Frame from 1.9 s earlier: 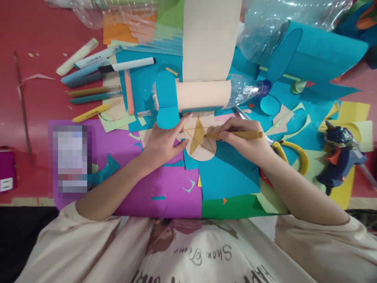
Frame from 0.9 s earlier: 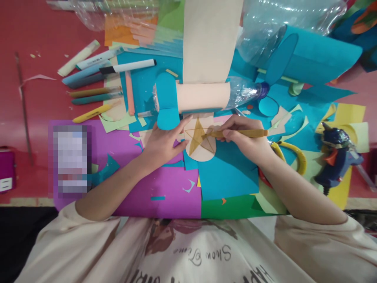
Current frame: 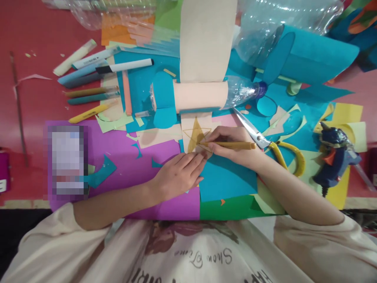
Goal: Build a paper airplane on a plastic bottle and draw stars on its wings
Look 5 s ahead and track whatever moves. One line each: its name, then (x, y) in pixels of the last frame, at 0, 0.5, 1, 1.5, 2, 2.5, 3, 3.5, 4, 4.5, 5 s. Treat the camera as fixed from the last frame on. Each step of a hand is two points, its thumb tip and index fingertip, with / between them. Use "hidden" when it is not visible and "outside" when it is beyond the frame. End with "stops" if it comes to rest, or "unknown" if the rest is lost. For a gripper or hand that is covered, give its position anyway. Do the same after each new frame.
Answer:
right hand: (205, 146)/(207, 147) (205, 145)/(208, 148) (206, 146)/(209, 148) (206, 145)/(208, 148) (208, 142)/(212, 146) (208, 145)/(213, 149) (208, 140)/(209, 144) (210, 143)/(214, 150) (209, 138)/(215, 144) (212, 140)/(216, 146) (211, 142)/(216, 149)

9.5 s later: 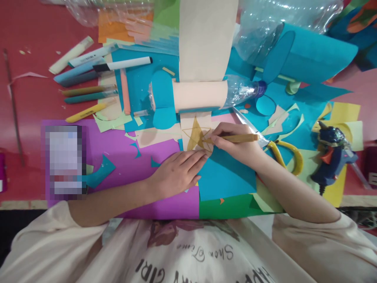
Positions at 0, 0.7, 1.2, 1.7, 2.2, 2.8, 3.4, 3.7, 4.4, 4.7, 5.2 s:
right hand: (211, 137)/(213, 143) (213, 136)/(215, 142) (212, 136)/(214, 142) (213, 137)/(216, 143) (214, 136)/(217, 142) (215, 136)/(218, 141) (217, 137)/(221, 142) (215, 138)/(219, 143) (210, 136)/(222, 147) stops

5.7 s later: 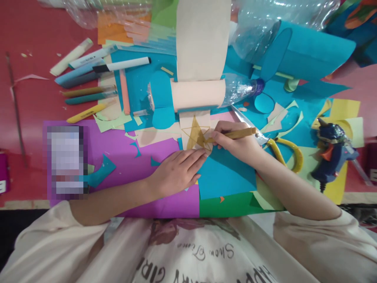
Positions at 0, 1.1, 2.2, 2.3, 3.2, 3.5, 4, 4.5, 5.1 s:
right hand: (211, 134)/(222, 143) (212, 137)/(225, 144) (207, 140)/(207, 138) (207, 142)/(209, 141) (207, 145)/(213, 148) (207, 144)/(214, 148) (208, 142)/(215, 145) (209, 144)/(214, 148) (207, 145)/(215, 149)

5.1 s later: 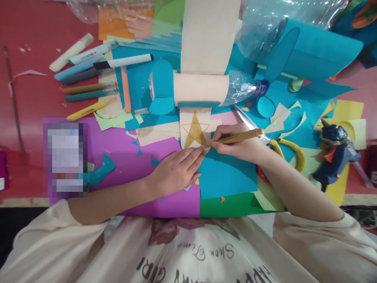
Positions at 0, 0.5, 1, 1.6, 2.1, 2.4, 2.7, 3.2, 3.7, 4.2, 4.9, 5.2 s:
mustard yellow marker: (235, 138) (235, 138) (235, 139) (238, 129) (235, 132) (233, 133) (233, 134) (234, 132) (235, 134) (240, 130) (233, 142) (233, 138)
plastic bottle airplane with paper wings: (202, 90) (202, 90) (202, 89) (202, 99) (200, 99) stops
left hand: (200, 170)/(205, 152) (199, 171)/(205, 153) (199, 171)/(204, 153) (202, 176)/(207, 165) (195, 162)/(205, 154) (192, 161)/(203, 150) (192, 162)/(204, 151) (192, 162)/(203, 150) (192, 161)/(203, 150) (196, 164)/(204, 149) (195, 162)/(201, 150) (195, 162)/(201, 150)
right hand: (209, 145)/(217, 149) (209, 145)/(218, 149) (211, 146)/(218, 149) (211, 132)/(211, 130) (212, 134)/(211, 135) (212, 135)/(208, 134) (213, 136)/(210, 136) (213, 134)/(211, 134) (213, 137)/(217, 138) (216, 134)/(223, 136) (211, 143)/(214, 144) (211, 138)/(209, 138)

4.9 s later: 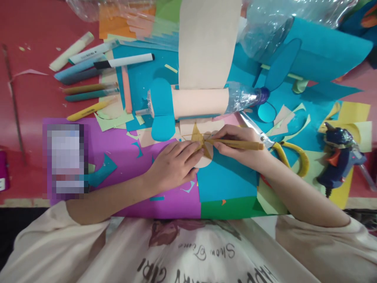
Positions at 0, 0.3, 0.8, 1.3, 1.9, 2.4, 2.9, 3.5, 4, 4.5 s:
right hand: (213, 145)/(216, 146) (213, 140)/(212, 139) (211, 141)/(210, 141) (212, 140)/(211, 140) (214, 139)/(210, 138) (213, 141)/(211, 141) (213, 142)/(215, 144) (215, 141)/(218, 143) stops

